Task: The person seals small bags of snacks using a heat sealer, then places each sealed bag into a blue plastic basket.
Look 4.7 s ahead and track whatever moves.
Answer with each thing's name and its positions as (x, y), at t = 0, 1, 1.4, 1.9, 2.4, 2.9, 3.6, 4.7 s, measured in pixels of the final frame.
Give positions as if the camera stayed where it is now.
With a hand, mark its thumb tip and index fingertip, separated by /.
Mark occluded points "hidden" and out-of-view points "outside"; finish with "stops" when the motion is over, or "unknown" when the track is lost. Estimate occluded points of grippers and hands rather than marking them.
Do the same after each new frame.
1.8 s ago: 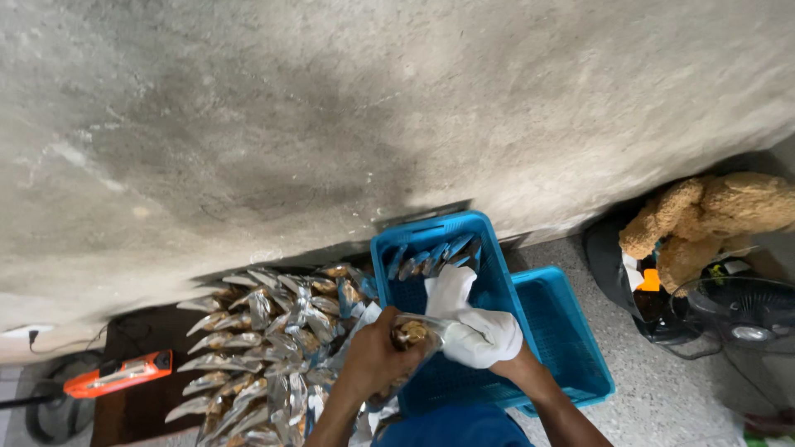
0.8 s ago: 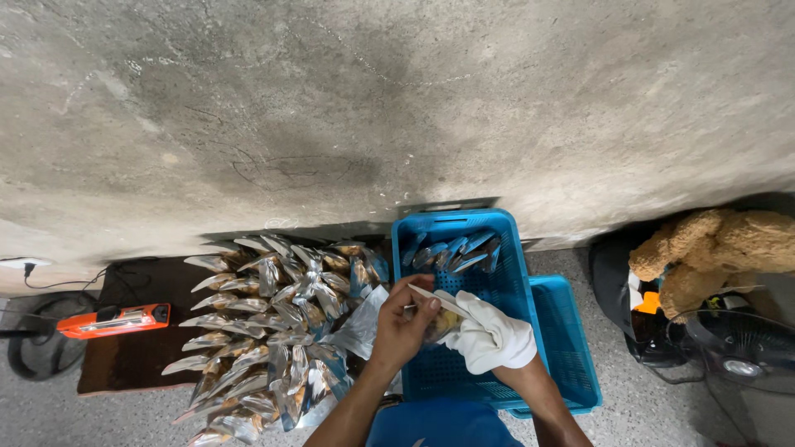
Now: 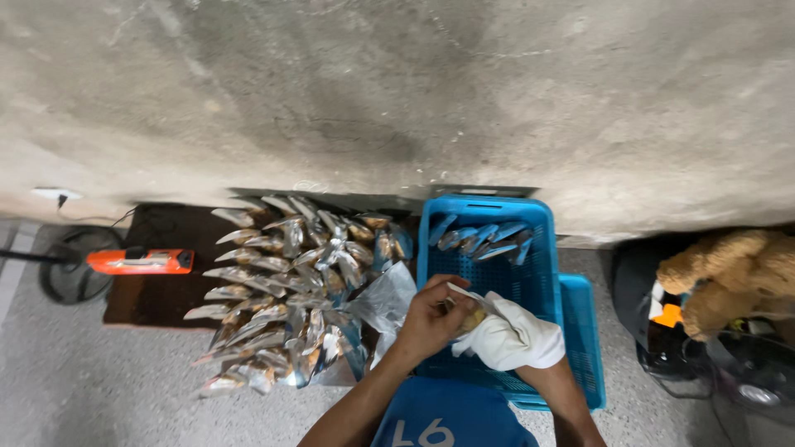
white cloth: (512, 337) (464, 342) (479, 349) (500, 357) (541, 368) (502, 305) (522, 335) hidden
silver snack pouch: (467, 313) (393, 309) (365, 308) hidden hidden hidden hidden hidden
silver snack pouch: (450, 238) (450, 238) (450, 238) (450, 238) (460, 241) (486, 297) (512, 296) (501, 319)
left hand: (473, 306)/(472, 303) (387, 304)/(390, 312) (372, 284)/(366, 285) (446, 248)/(450, 261) (451, 237)/(458, 240) (476, 325)/(486, 319) (499, 295)/(500, 291) (517, 344)/(493, 295)
right hand: (494, 332)/(495, 299) (454, 347)/(452, 326) (486, 339)/(486, 328) (510, 342)/(508, 336) (547, 363)/(534, 347) (488, 333)/(490, 312) (494, 328)/(492, 312) unknown

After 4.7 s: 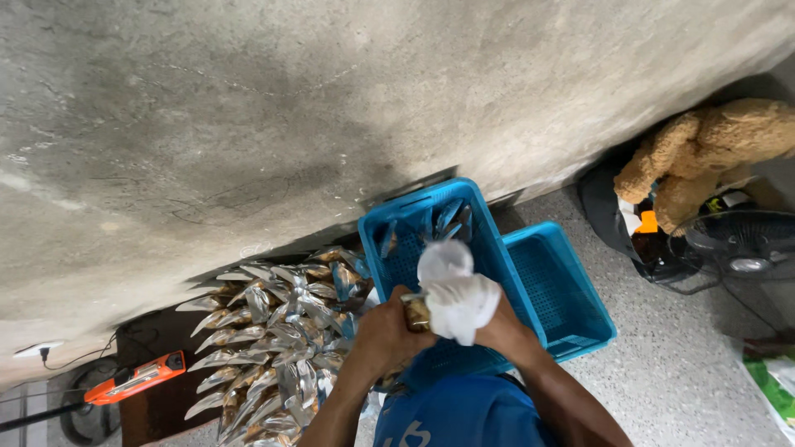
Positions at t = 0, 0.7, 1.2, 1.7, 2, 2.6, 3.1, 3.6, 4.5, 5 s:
white cloth: hidden hidden hidden hidden hidden hidden (427, 324) (433, 324) (451, 328) (496, 323)
silver snack pouch: (415, 318) (415, 320) (419, 328) (402, 335) (409, 335) (355, 371) (328, 348) (353, 312) (334, 301) hidden
left hand: (443, 332)/(412, 295) (409, 309)/(399, 310) (419, 308)/(421, 308) (414, 317)/(414, 317) (410, 318)/(413, 320) (416, 327)/(411, 334) (380, 325)/(379, 331) (349, 309)/(355, 318) (329, 298)/(330, 301) (409, 244)/(408, 231)

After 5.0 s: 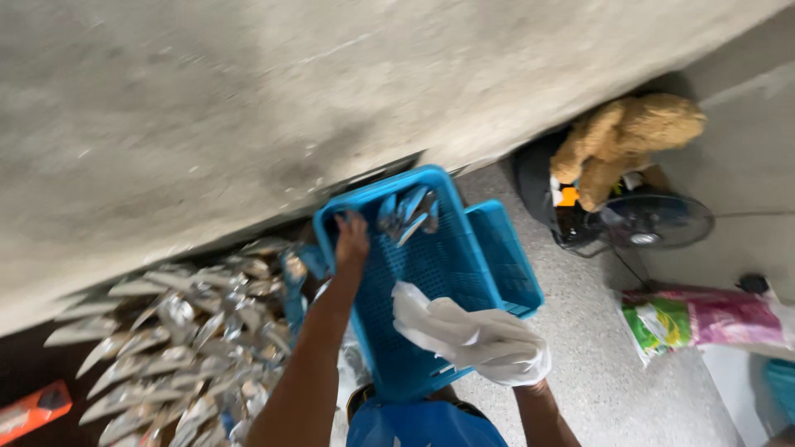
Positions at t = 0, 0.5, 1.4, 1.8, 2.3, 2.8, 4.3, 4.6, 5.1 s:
white cloth: (478, 338) (470, 317) (465, 314) (470, 312) (493, 370) (459, 324) (472, 370) (468, 381) (467, 371)
silver snack pouch: (348, 223) (383, 255) (444, 315) (445, 320) (425, 314) (394, 301) (413, 388) (418, 373) (420, 366)
left hand: (361, 237)/(358, 222) (379, 268)/(373, 266) (465, 329)/(464, 321) (471, 341)/(461, 349) (441, 309)/(421, 290) (360, 293)/(392, 275) (449, 390)/(408, 363) (413, 372)/(395, 368) (425, 365)/(422, 354)
right hand: (486, 336)/(473, 321) (463, 303)/(444, 297) (433, 330)/(430, 296) (438, 322)/(438, 291) (473, 376)/(460, 347) (438, 320)/(431, 303) (450, 371)/(447, 356) (444, 381)/(442, 362) (445, 379)/(444, 356)

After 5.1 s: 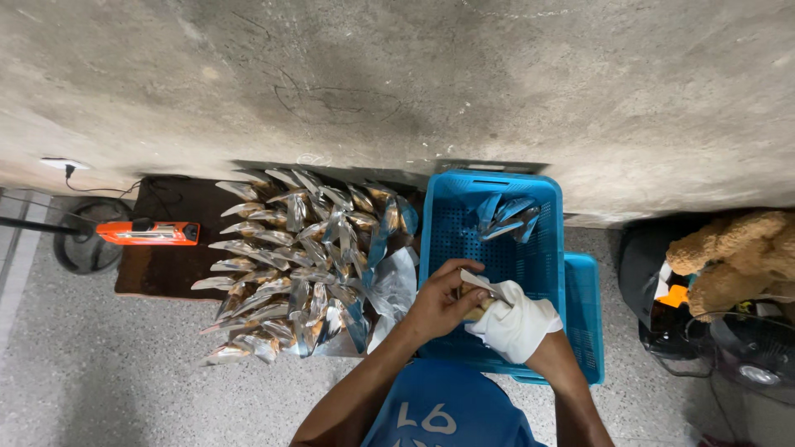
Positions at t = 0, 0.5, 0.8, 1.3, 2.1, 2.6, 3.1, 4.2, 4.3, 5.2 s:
white cloth: (514, 324) (492, 317) (490, 312) (480, 291) (460, 304) (494, 314) (542, 326) (552, 306) (557, 307) (572, 304)
silver snack pouch: (476, 299) (459, 298) (456, 297) (450, 282) (411, 293) (394, 252) hidden hidden hidden hidden
silver snack pouch: (502, 230) (502, 230) (502, 230) (502, 230) (502, 230) (502, 230) (502, 230) (515, 279) stops
left hand: (482, 296)/(483, 289) (466, 286)/(464, 285) (461, 285)/(459, 286) (454, 285)/(449, 284) (399, 282)/(403, 280) (394, 239)/(390, 243) (502, 236)/(508, 258) (530, 306)/(541, 304) (539, 312)/(553, 308) (546, 299)/(544, 305)
right hand: (492, 320)/(499, 304) (467, 317)/(473, 297) (456, 314)/(464, 289) (458, 295)/(465, 281) (439, 316)/(445, 304) (468, 314)/(477, 306) (522, 314)/(531, 311) (526, 309)/(535, 293) (535, 295)/(546, 279) (535, 290)/(545, 273)

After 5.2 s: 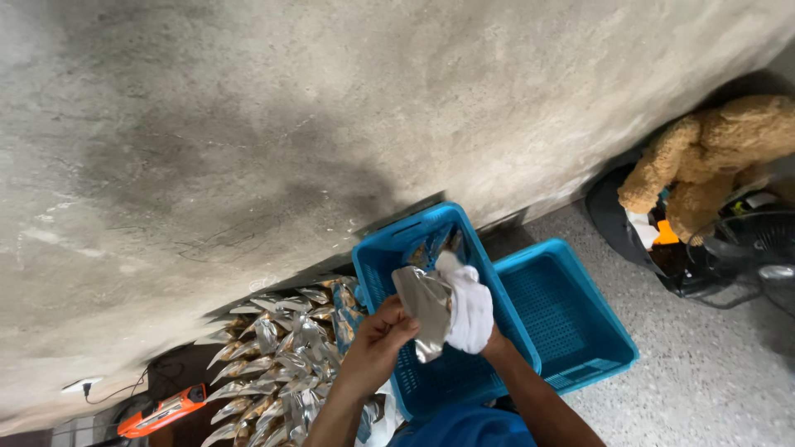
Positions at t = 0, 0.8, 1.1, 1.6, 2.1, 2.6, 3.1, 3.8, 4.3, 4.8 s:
white cloth: (468, 307) (418, 318) (429, 327) (430, 343) hidden hidden hidden (394, 336) (409, 344) (371, 341)
silver snack pouch: (425, 310) (392, 327) (390, 340) (395, 334) (400, 328) (403, 328) (402, 330) (336, 374) (375, 361) (383, 333)
left hand: (410, 321)/(416, 326) (413, 344)/(390, 319) (407, 343)/(385, 321) (363, 322)/(355, 323) (378, 321)/(380, 320) (382, 323)/(382, 322) (379, 325)/(383, 323) (348, 340)/(351, 348) (346, 358)/(354, 362) (371, 321)/(371, 327)
right hand: (429, 312)/(435, 291) (407, 341)/(406, 314) (403, 337)/(402, 310) (409, 344)/(408, 316) unknown

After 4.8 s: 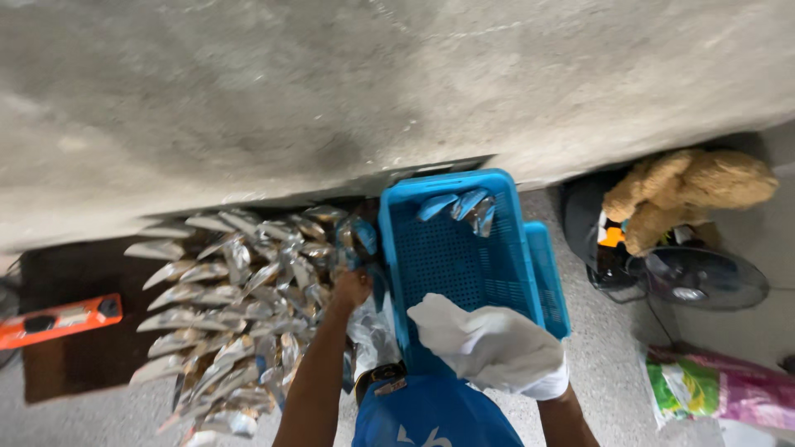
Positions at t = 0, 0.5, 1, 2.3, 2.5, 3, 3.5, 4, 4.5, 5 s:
white cloth: (494, 348) (537, 324) (580, 321) (501, 316) (515, 308) (523, 315) (527, 358) (539, 319) (526, 333) (522, 343)
silver snack pouch: (436, 206) (436, 206) (436, 206) (438, 264) (437, 280) (436, 294) (436, 300) (420, 337) (429, 318) (449, 312)
left hand: (371, 273)/(367, 277) (391, 243)/(382, 251) (453, 213)/(454, 232) (503, 329)/(514, 318) (503, 331)/(512, 319) (504, 342)/(507, 336) (521, 334)/(484, 298) (500, 357)/(471, 323) (474, 320)/(445, 297) (472, 315)/(466, 312)
right hand: (486, 364)/(469, 335) (536, 343)/(509, 295) (576, 337)/(546, 286) (475, 332)/(484, 291) (483, 323)/(492, 283) (487, 325)/(491, 286) (510, 364)/(503, 323) (508, 337)/(509, 296) (505, 331)/(503, 291) (491, 348)/(486, 310)

